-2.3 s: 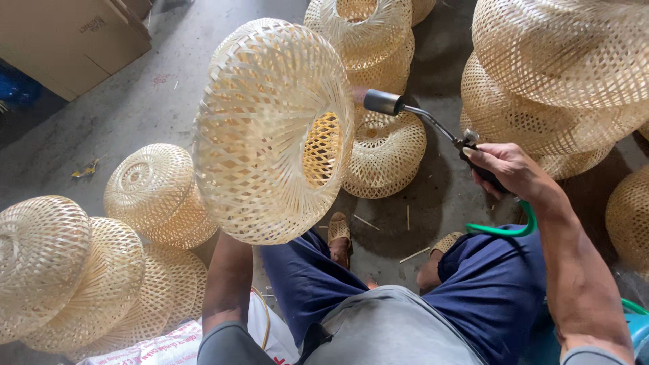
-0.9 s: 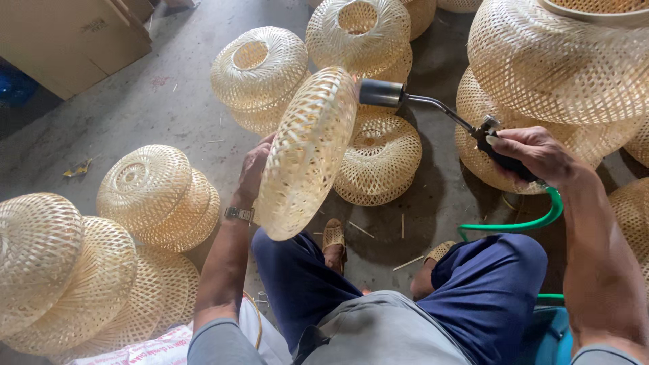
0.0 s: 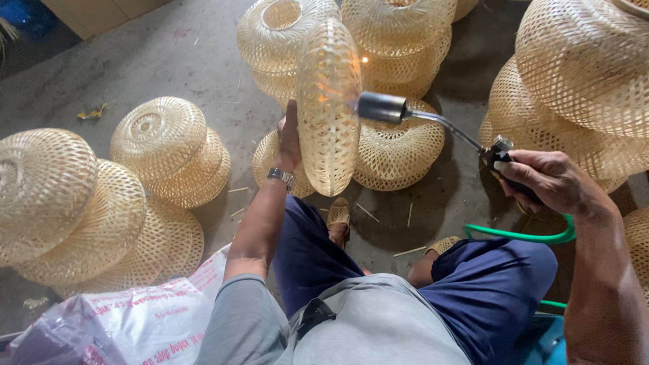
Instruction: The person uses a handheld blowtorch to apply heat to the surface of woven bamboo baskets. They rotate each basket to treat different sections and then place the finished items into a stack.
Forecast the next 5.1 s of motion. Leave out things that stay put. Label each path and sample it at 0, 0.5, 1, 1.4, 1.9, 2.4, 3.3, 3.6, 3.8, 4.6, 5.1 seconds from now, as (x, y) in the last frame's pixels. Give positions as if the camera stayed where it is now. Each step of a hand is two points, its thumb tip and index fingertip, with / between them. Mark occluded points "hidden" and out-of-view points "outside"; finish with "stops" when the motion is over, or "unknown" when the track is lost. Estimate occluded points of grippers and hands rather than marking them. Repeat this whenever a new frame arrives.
handheld blowtorch with green hose: (461, 135) (450, 162) (459, 157) (436, 157) (404, 127) (410, 118) (422, 145) (429, 148) (439, 149) (474, 152) (488, 150)
round woven bamboo basket: (329, 106) (315, 104) (297, 106) (295, 110) (301, 108) (295, 98) (277, 91) (281, 92) (287, 92) (284, 96) (281, 103)
left hand: (290, 102)/(314, 103) (279, 104)/(303, 94) (256, 120)/(275, 102) (263, 134)/(284, 117) (274, 138)/(294, 126) (271, 118)/(271, 112) (260, 103)/(262, 97) (246, 105)/(263, 97) (243, 114)/(268, 97) (244, 115)/(277, 100) (249, 112)/(280, 104)
right hand: (506, 162)/(506, 185) (491, 187)/(491, 201) (488, 191)/(489, 208) (475, 190)/(472, 199) (445, 163)/(446, 167) (445, 159)/(447, 147) (453, 185)/(453, 174) (461, 190)/(460, 178) (465, 193)/(463, 181) (506, 188)/(502, 211) (524, 184)/(508, 195)

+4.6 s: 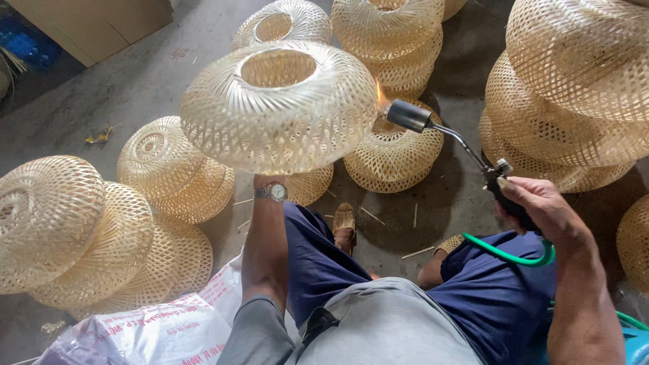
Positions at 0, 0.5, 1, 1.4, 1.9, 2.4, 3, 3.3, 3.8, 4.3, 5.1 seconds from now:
handheld blowtorch with green hose: (469, 149) (483, 146) (512, 132) (518, 131) (493, 142) (466, 165) (452, 167) (435, 142) (431, 94) (468, 149) (466, 166)
round woven bamboo basket: (279, 106) (275, 113) (333, 149) (338, 150) (312, 114) (305, 112) (298, 109) (302, 113) (307, 113) (297, 116) (293, 119)
left hand: (241, 128)/(272, 111) (244, 124)/(275, 114) (284, 140)/(305, 142) (323, 152)/(306, 145) (329, 121)/(302, 117) (301, 109)/(294, 123) (264, 120)/(281, 105) (265, 127)/(280, 114) (277, 133)/(299, 123) (262, 135)/(285, 124) (264, 139)/(286, 127)
right hand: (502, 183)/(500, 205) (520, 177)/(506, 189) (555, 153)/(546, 173) (559, 147)/(549, 166) (534, 162)/(528, 175) (510, 182)/(504, 194) (494, 184)/(492, 195) (481, 165)/(479, 179) (470, 126)/(466, 138) (507, 167)/(502, 181) (511, 176)/(521, 194)

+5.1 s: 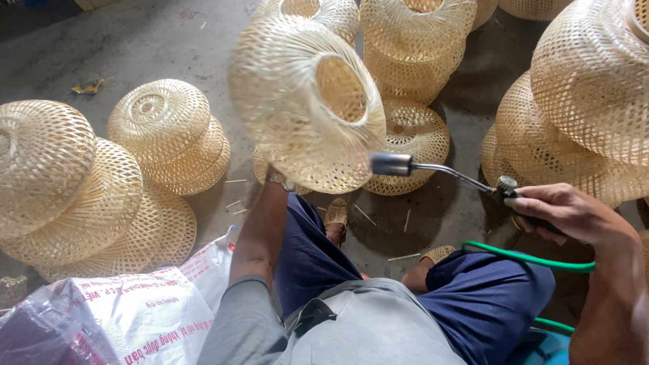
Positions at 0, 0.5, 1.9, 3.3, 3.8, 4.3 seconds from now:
handheld blowtorch with green hose: (472, 180) (512, 85) (516, 91) (399, 115) (407, 127) (430, 113)
round woven bamboo basket: (307, 104) (344, 119) (350, 118) (288, 93) (249, 92) (222, 130)
left hand: (274, 120)/(298, 112) (299, 118)/(324, 115) (322, 121)/(332, 98) (291, 81)/(274, 112) (220, 106)/(240, 100) (243, 123)/(227, 140)
right hand: (514, 197)/(519, 214) (547, 114)/(543, 140) (557, 118)/(548, 136) (427, 156)/(424, 154) (439, 171)/(440, 181) (455, 157)/(461, 175)

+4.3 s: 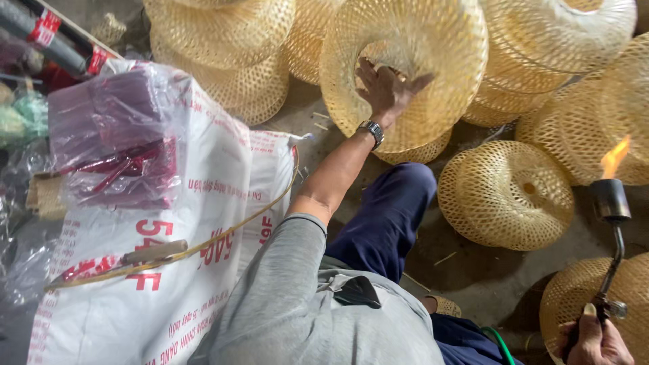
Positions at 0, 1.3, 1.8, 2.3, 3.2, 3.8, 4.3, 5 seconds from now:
handheld blowtorch with green hose: (617, 253) hidden hidden hidden hidden hidden outside (592, 234)
round woven bamboo basket: (403, 66) (391, 33) outside outside hidden hidden hidden outside
round woven bamboo basket: (411, 145) (411, 145) (411, 145) (411, 145) (411, 145) (397, 131) (392, 130) (515, 77)
left hand: (429, 80)/(393, 77) (409, 97)/(392, 54) (380, 31)/outside (332, 0)/outside (411, 146)/(415, 122) (405, 159)/(392, 154) (400, 136)/(395, 146) (470, 65)/(484, 77)

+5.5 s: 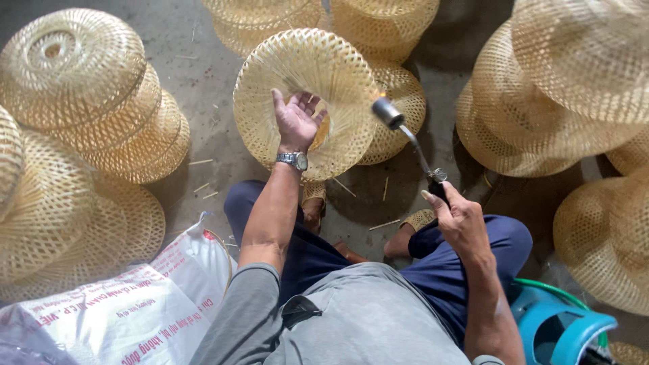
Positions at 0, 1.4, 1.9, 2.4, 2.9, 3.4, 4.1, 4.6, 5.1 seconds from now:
handheld blowtorch with green hose: (418, 152) (399, 159) (422, 161) (425, 151) (408, 157) (409, 167) (402, 154) (419, 159) (418, 158)
round woven bamboo basket: (307, 104) (308, 123) (306, 123) (308, 125) (304, 125) (307, 123) (312, 125) (304, 125) (306, 128)
left hand: (272, 89)/(304, 86) (282, 107)/(311, 105) (279, 106)/(307, 107) (277, 108)/(302, 106) (280, 110)/(302, 107) (279, 109)/(306, 107) (287, 114)/(309, 112) (283, 112)/(309, 110) (276, 112)/(303, 111)
right hand: (430, 197)/(432, 185) (416, 196)/(417, 188) (431, 195)/(434, 196) (431, 185)/(437, 197) (422, 194)/(423, 191) (426, 200)/(425, 199) (414, 191)/(416, 187) (430, 190)/(434, 198) (428, 189)/(433, 202)

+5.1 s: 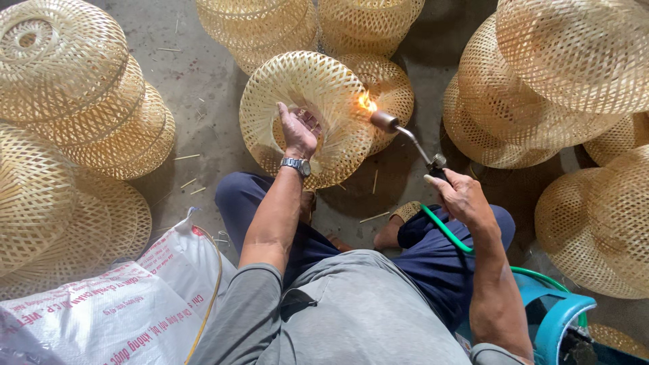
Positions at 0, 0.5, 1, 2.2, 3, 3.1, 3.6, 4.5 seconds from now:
handheld blowtorch with green hose: (420, 149) (400, 151) (414, 154) (410, 154) (417, 143) (411, 149) (405, 148) (407, 145)
left hand: (277, 104)/(303, 104) (283, 106)/(300, 102) (284, 105)/(304, 102) (284, 111)/(306, 106) (288, 112)/(312, 109) (287, 113)/(312, 109) (291, 110)/(311, 109) (301, 111)/(327, 108)
right hand: (430, 179)/(435, 192) (419, 184)/(416, 182) (426, 187)/(429, 190) (424, 186)/(425, 183) (422, 178)/(427, 179) (427, 181)/(427, 178) (420, 179)/(421, 171) (420, 178)/(423, 170)

